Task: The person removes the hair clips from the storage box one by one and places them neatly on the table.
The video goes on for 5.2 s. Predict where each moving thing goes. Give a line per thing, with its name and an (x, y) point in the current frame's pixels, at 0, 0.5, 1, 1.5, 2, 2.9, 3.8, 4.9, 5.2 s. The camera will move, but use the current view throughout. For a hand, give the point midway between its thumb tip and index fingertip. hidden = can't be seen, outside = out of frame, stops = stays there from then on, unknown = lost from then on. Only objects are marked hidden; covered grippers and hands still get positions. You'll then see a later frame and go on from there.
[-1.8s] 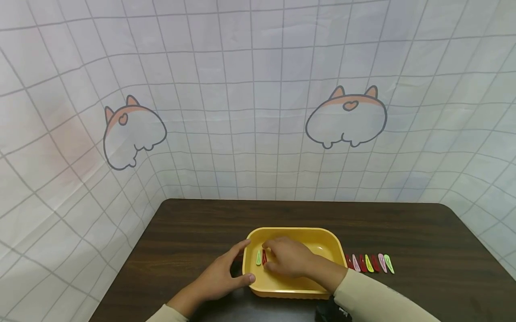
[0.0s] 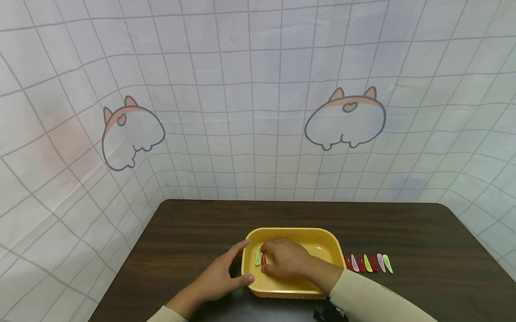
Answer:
red hair clip: (263, 259) (265, 259) (267, 255) (276, 252) (284, 252) (300, 251) (316, 249) (335, 251) (341, 252)
right hand: (261, 256) (263, 256) (265, 252) (273, 249) (280, 249) (295, 247) (311, 246) (330, 248) (335, 249)

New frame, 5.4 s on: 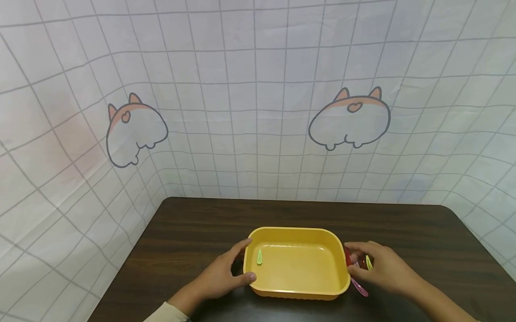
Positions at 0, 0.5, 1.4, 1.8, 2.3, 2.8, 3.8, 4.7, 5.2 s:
red hair clip: (347, 257) (355, 264) (365, 275) (367, 277) (366, 280) (365, 283) (366, 284) stops
right hand: (341, 254) (347, 259) (356, 272) (358, 275) (358, 277) (356, 279) (355, 279) (353, 260) (335, 250)

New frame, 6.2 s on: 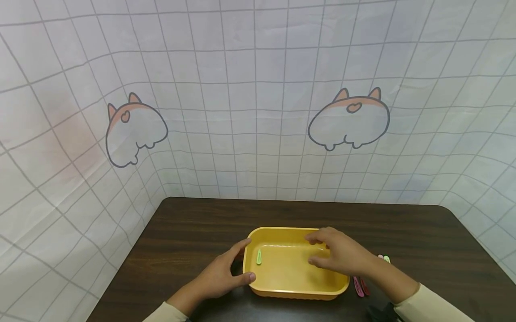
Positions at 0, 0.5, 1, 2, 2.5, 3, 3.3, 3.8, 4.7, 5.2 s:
right hand: (304, 246) (297, 245) (287, 249) (271, 255) (266, 255) (262, 255) (261, 255) (259, 253) stops

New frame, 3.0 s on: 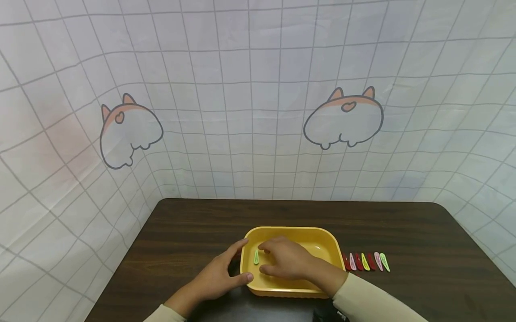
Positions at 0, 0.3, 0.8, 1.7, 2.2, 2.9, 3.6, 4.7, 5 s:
light green hair clip: (256, 257) (256, 257) (256, 257) (256, 258) (255, 258) (259, 258) (261, 253) (280, 254) (287, 253)
right hand: (259, 255) (258, 254) (256, 253) (254, 254) (253, 254) (258, 256) (258, 251) (277, 251) (283, 251)

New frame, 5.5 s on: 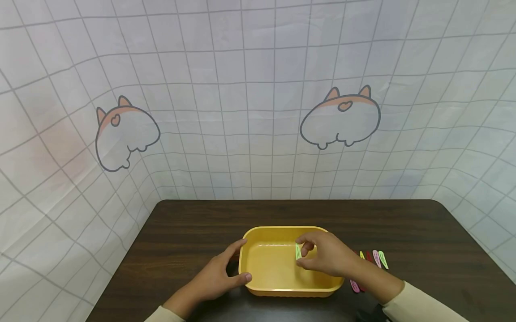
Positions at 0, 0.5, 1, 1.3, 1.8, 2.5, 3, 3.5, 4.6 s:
light green hair clip: (298, 251) (310, 253) (321, 255) (326, 256) (336, 257) (355, 267) (363, 272) (367, 278) (367, 282)
right hand: (294, 249) (305, 250) (315, 252) (320, 252) (330, 254) (346, 263) (355, 268) (359, 275) (360, 280)

